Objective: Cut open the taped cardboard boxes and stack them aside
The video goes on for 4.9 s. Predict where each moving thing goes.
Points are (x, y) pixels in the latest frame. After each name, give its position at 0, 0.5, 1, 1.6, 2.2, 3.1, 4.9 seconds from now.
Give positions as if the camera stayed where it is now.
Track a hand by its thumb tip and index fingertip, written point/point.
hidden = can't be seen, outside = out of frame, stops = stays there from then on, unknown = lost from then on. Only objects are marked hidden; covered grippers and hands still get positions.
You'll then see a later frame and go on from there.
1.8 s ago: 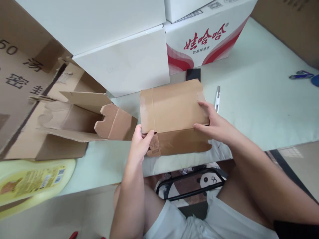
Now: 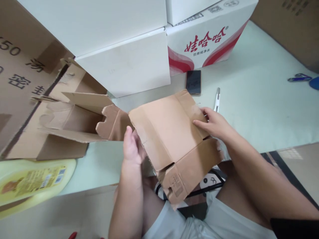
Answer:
flattened brown cardboard box: (175, 143) (169, 130) (170, 112) (161, 108) (196, 81) hidden (240, 43)
left hand: (138, 124)/(147, 126) (135, 130)/(139, 128) (162, 139)/(156, 132) (147, 138)/(143, 133) (164, 151)/(161, 144) (177, 152)/(174, 143) unknown
right hand: (192, 121)/(193, 114) (193, 120)/(189, 115) (203, 113)/(198, 109) (234, 114)/(210, 109) (249, 107)/(228, 102) unknown

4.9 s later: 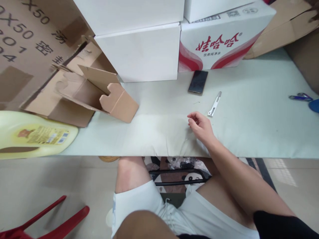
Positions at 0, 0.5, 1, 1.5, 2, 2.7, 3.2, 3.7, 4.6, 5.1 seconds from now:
right hand: (189, 119)/(187, 119) (188, 119)/(186, 119) (189, 120)/(187, 119) (179, 122)/(178, 122) (177, 124)/(178, 124) (176, 125)/(177, 125) (177, 124)/(178, 124) (177, 124)/(178, 124) (127, 137)/(130, 137) (107, 145)/(112, 144)

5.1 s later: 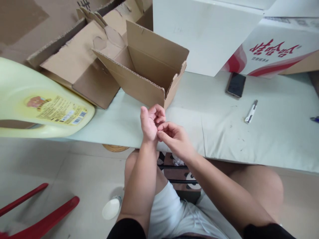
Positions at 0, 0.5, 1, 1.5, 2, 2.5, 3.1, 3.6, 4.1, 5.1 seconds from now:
open brown cardboard box: (145, 65) (145, 65) (145, 65) (145, 65) (145, 65) (145, 65) (145, 65) (145, 65) (145, 65) (154, 71)
left hand: (141, 102)/(161, 119) (148, 104)/(165, 120) (144, 105)/(165, 121) (143, 106)/(165, 121) (145, 104)/(165, 121) (132, 101)/(160, 118) (129, 102)/(159, 118) (131, 100)/(160, 117) (130, 100)/(158, 117) (110, 101)/(142, 116)
right hand: (157, 134)/(157, 133) (160, 135)/(160, 137) (158, 135)/(157, 134) (157, 135)/(158, 138) (160, 137)/(159, 139) (170, 137)/(168, 142) (169, 137)/(173, 139) (175, 136)/(174, 138) (175, 134)/(176, 136) (179, 88)/(187, 92)

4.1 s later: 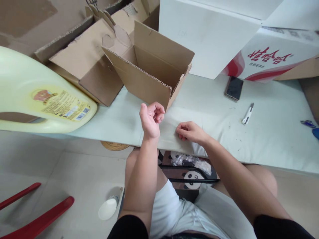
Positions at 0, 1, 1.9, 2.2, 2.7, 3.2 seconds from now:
open brown cardboard box: (151, 65) (158, 70) (170, 49) stops
brown cardboard box with taped bottom: (84, 61) (84, 61) (84, 61) (85, 64) (131, 79) (148, 81)
brown cardboard box with torn flap: (130, 15) (130, 15) (130, 15) (130, 15) (123, 19) (123, 26)
left hand: (137, 97)/(163, 115) (118, 98)/(148, 113) (90, 101)/(121, 112) (85, 104)/(115, 114) (151, 122)/(151, 136) (170, 132)/(163, 139)
right hand: (176, 133)/(178, 135) (183, 88)/(190, 92) (143, 62)/(132, 49) (118, 44)/(107, 38) (132, 34)/(133, 39) (141, 46)/(140, 45)

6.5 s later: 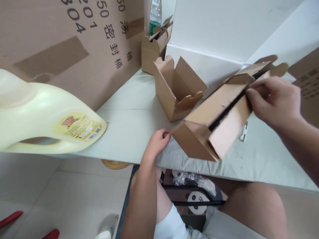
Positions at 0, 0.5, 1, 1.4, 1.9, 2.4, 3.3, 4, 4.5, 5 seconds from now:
open brown cardboard box: (178, 90) (179, 87) (147, 81) (144, 72) stops
brown cardboard box with taped bottom: (212, 123) (242, 173) (211, 155) (171, 133) (172, 133) (214, 149) (232, 122) (253, 130) (263, 130) (251, 134)
brown cardboard box with torn flap: (252, 76) (229, 97) (183, 85) (177, 71) (175, 85) stops
left hand: (169, 134)/(171, 136) (177, 128)/(175, 118) (152, 116)/(145, 111) (140, 118)/(139, 114) (138, 125)/(143, 120) (202, 170)/(196, 146) (238, 133)/(223, 117) (263, 158)/(270, 140) (274, 120)/(252, 113) (237, 110)/(225, 100)
right hand: (248, 92)/(248, 93) (250, 124)/(248, 125) (206, 109)/(200, 111) (179, 97)/(175, 98) (195, 117)/(195, 107) (225, 143)/(218, 126) (236, 126)/(232, 115) (269, 138)/(246, 129) (293, 142)/(260, 138) (285, 143)/(264, 137)

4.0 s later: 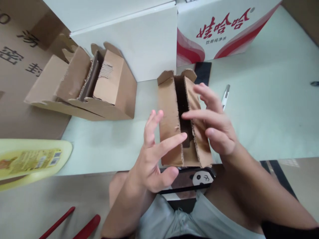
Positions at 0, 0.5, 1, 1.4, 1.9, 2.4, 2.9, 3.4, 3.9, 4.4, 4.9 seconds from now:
brown cardboard box with taped bottom: (183, 119) (190, 118) (182, 127) (179, 131) (168, 134) (163, 124) (168, 106) (176, 112) (173, 114) (181, 119) (181, 119)
white utility knife: (225, 97) (225, 97) (225, 97) (225, 97) (225, 97) (218, 95) (213, 93) (203, 94) (246, 66) (223, 112) (215, 121)
left hand: (179, 166)/(191, 135) (163, 114)/(153, 105) (152, 100)/(149, 85) (168, 124)/(167, 104) (155, 132)/(163, 117) (143, 127)/(147, 111) (138, 119)/(149, 113) (159, 125)/(158, 121) (172, 149)/(177, 125) (187, 165)/(184, 133) (187, 164)/(183, 133)
right hand: (195, 131)/(183, 118) (223, 131)/(200, 127) (217, 133)/(198, 127) (190, 135)/(174, 128) (208, 107)/(210, 100) (211, 109)/(208, 108) (205, 102)/(201, 108) (199, 119)/(192, 126) (220, 106)/(208, 99) (218, 119)/(216, 115) (211, 122)/(206, 123)

